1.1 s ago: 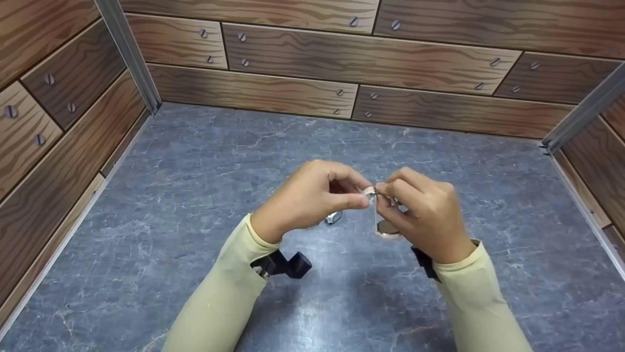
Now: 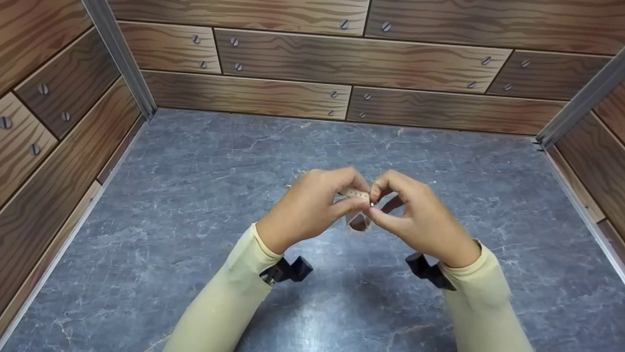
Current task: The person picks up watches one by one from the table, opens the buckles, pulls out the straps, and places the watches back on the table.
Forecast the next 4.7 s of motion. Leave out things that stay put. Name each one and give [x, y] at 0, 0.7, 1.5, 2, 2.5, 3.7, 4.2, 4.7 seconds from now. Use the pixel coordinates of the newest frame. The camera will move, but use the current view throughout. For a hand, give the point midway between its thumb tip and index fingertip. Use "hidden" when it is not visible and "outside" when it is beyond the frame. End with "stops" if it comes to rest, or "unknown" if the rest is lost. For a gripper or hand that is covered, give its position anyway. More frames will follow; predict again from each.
rose-gold watch with white strap: [359, 217] [360, 219] [365, 213] [367, 215] [372, 215] [370, 208] [357, 208] [350, 215]
left hand: [376, 205] [377, 209] [372, 193] [377, 192] [381, 199] [365, 196] [361, 190] [350, 197]
right hand: [375, 211] [375, 215] [376, 202] [383, 206] [391, 204] [409, 182] [376, 184] [356, 193]

